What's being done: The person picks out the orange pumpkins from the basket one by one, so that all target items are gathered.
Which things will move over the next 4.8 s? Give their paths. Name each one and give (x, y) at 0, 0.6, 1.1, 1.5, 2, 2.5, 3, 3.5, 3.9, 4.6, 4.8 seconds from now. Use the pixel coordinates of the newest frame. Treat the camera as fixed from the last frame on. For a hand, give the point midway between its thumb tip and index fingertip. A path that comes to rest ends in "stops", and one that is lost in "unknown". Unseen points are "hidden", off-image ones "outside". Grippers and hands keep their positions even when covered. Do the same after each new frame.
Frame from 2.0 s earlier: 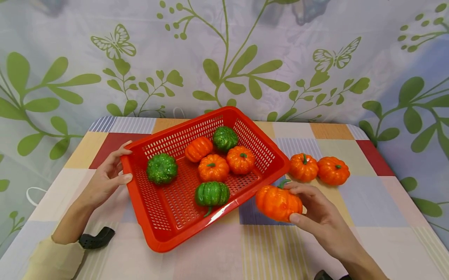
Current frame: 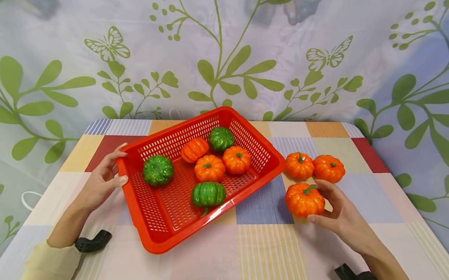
orange pumpkin: (304, 200) (310, 196) (310, 195) (311, 194) stops
right hand: (315, 199) (315, 194) (317, 196) (318, 196) (319, 196) (319, 195) (326, 191) (303, 194) (264, 179) (236, 156) (233, 149)

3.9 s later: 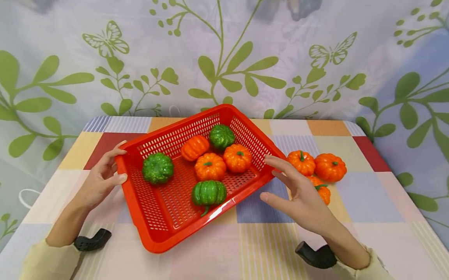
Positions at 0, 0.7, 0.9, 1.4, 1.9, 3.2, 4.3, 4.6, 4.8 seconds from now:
orange pumpkin: (238, 158) (238, 158) (238, 158) (236, 158) (233, 159) (228, 158) (228, 152) stops
right hand: (266, 178) (237, 154) (234, 147) (229, 149) (229, 153) (229, 156) (227, 150) stops

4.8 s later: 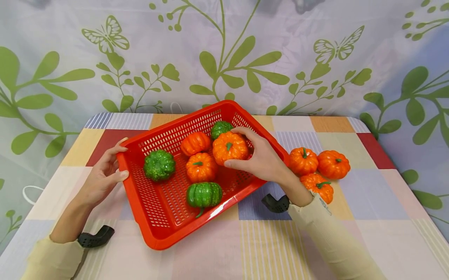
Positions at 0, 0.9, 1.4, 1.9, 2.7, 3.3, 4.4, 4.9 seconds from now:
orange pumpkin: (230, 149) (234, 153) (249, 171) (272, 186) (333, 192) (358, 190) (351, 194) (350, 195)
right hand: (230, 147) (234, 150) (250, 168) (273, 185) (336, 191) (364, 185) (357, 189) (356, 190)

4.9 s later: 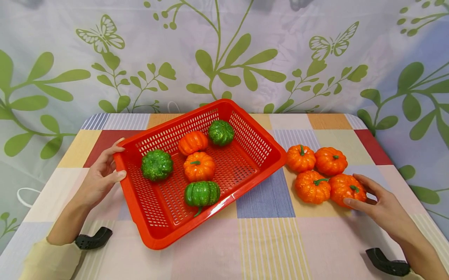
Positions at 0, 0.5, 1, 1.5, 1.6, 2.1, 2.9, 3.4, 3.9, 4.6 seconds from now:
right hand: (353, 186) (353, 186) (355, 185) (349, 183) (342, 184) (299, 179) (230, 170) (205, 159) (197, 164) (199, 167)

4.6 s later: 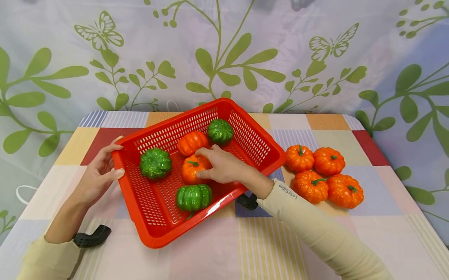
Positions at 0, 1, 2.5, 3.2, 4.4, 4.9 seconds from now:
orange pumpkin: (196, 169) (197, 169) (198, 162) (234, 182) (321, 214) (324, 220)
right hand: (198, 167) (199, 164) (201, 157) (239, 179) (328, 211) (331, 217)

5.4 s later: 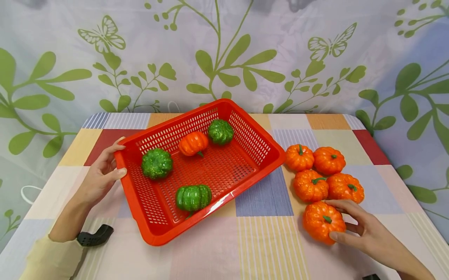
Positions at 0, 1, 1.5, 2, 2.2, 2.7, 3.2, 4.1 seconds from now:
right hand: (330, 218) (331, 218) (334, 217) (334, 214) (328, 211) (284, 186) (243, 154) (194, 139)

